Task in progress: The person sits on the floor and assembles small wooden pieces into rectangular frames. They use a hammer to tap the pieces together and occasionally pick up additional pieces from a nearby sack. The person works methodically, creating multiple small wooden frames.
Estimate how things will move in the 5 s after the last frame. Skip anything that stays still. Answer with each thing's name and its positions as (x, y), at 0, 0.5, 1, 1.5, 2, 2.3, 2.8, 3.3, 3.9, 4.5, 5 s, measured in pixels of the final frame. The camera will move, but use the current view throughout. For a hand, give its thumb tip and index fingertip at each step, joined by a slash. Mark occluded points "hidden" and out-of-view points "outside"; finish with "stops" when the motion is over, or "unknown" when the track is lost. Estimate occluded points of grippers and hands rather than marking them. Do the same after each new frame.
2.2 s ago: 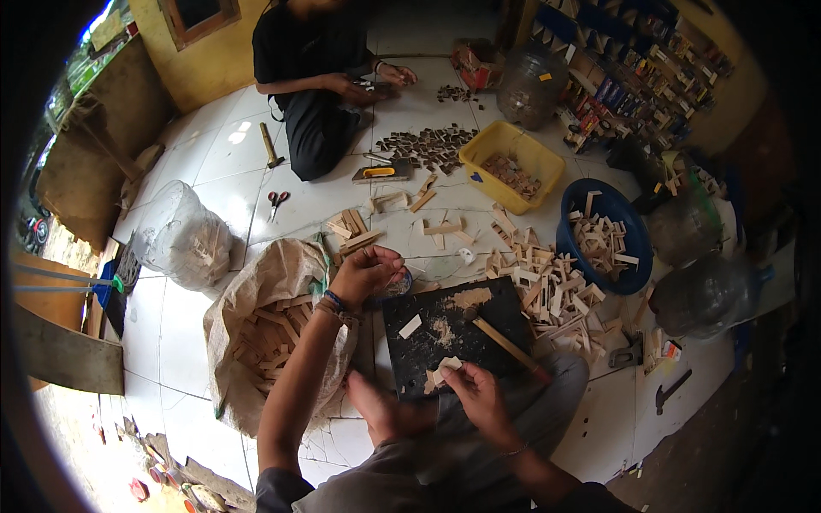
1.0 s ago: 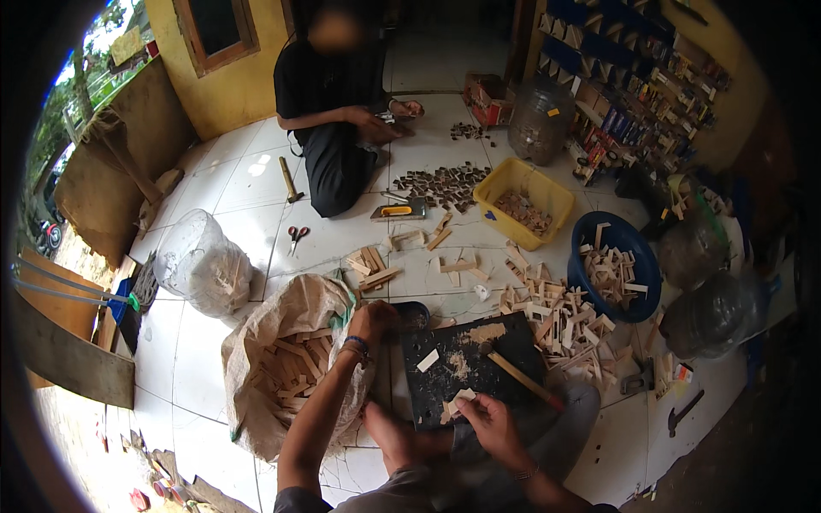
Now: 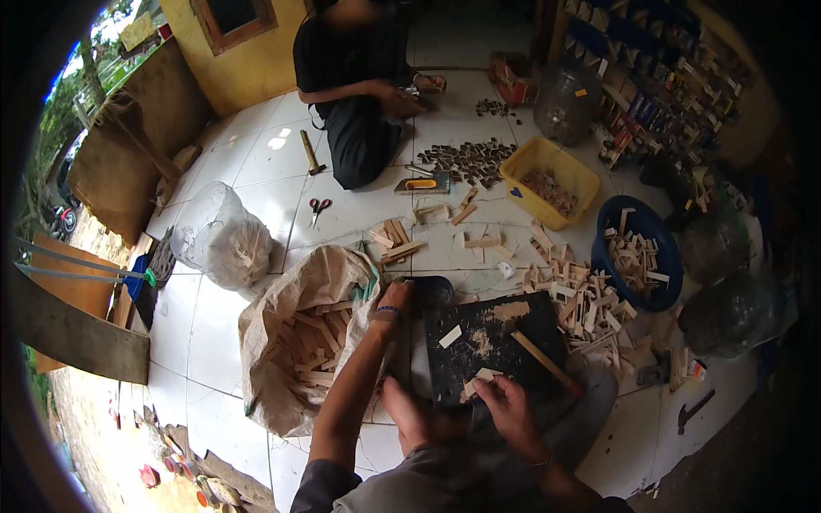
left hand: (412, 297)/(412, 291) (416, 298)/(414, 289) (416, 278)/(415, 275) (404, 278)/(404, 271) (418, 303)/(417, 302) (443, 358)/(442, 347) (448, 373)/(452, 362) (460, 384)/(462, 373) stops
right hand: (477, 384)/(473, 385) (478, 383)/(474, 388) (487, 380)/(484, 385) (489, 378)/(486, 385) (491, 375)/(488, 381) (488, 375)/(485, 382) (485, 375)/(483, 383) (485, 376)/(482, 383) (482, 376)/(478, 379) (476, 380)/(472, 381) (473, 381)/(469, 378)

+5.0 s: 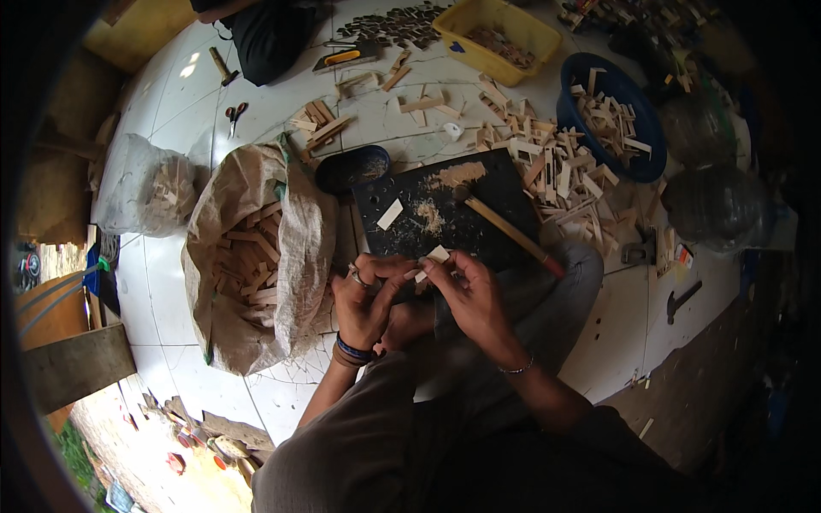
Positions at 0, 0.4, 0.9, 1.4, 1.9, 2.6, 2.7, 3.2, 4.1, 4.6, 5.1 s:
wooden-handled hammer: (504, 226) (504, 226) (504, 226) (504, 226) (508, 217) (501, 276) (512, 278) (516, 284) (520, 267) (494, 277) (444, 196)
left hand: (408, 277)/(410, 267) (406, 279)/(409, 272) (401, 285)/(405, 275) (405, 280)/(405, 272) (410, 277)/(388, 266) (421, 278)/(394, 269) stops
right hand: (426, 268)/(422, 265) (426, 265)/(421, 265) (421, 268)/(420, 269) (458, 253)/(455, 253) (537, 250)/(544, 232) (540, 317)/(528, 282) (542, 322)/(531, 286) (544, 331)/(537, 295) (544, 328)/(535, 290) (535, 318)/(527, 283) (445, 251)/(449, 259)

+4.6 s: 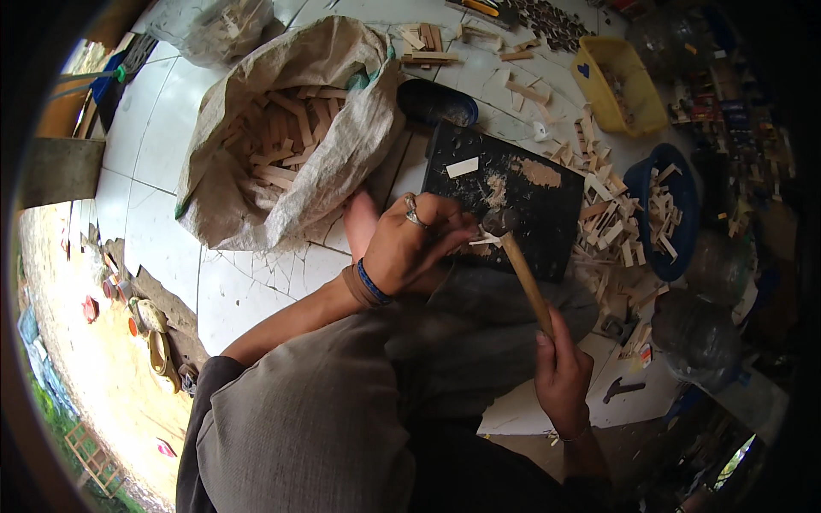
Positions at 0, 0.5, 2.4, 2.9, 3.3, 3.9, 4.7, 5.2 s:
wooden-handled hammer: (526, 278) (524, 182) (538, 181) (535, 178) (529, 178) (527, 182) (534, 292) (566, 313)
left hand: (463, 235)/(454, 218) (464, 245)/(455, 220) (483, 258)/(485, 230) (482, 257)/(488, 235) (477, 254)/(483, 237) stops
right hand: (544, 334)/(553, 301) (499, 230)/(493, 239) (512, 227)/(505, 242) (509, 227)/(501, 237) (505, 227)/(499, 239) (516, 232)/(510, 242) (543, 353)/(558, 311) (543, 359)/(565, 319)

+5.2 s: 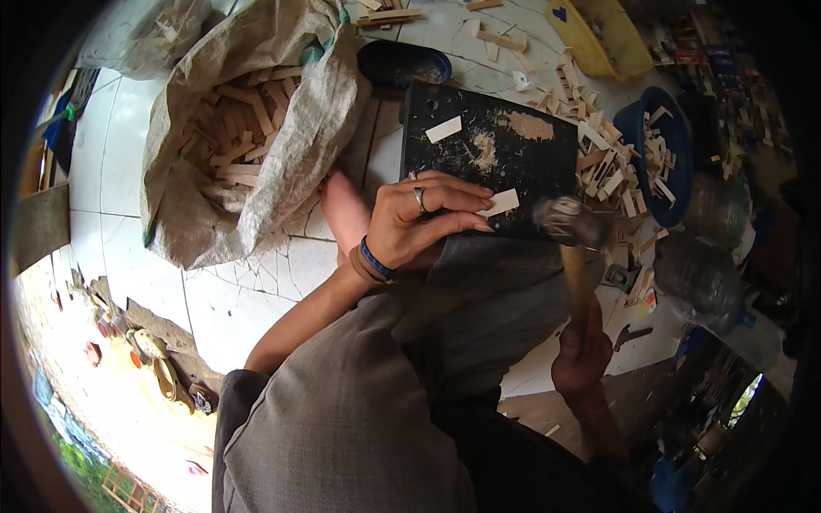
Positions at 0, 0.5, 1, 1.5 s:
wooden-handled hammer: (577, 280) (557, 254) (568, 258) (633, 289)
left hand: (477, 230)/(479, 212) (480, 236)/(485, 197) (474, 227)/(466, 186) (473, 225)/(464, 189)
right hand: (556, 327)/(576, 285) (557, 316)/(572, 273) (563, 321)/(580, 282) (571, 325)/(598, 289)

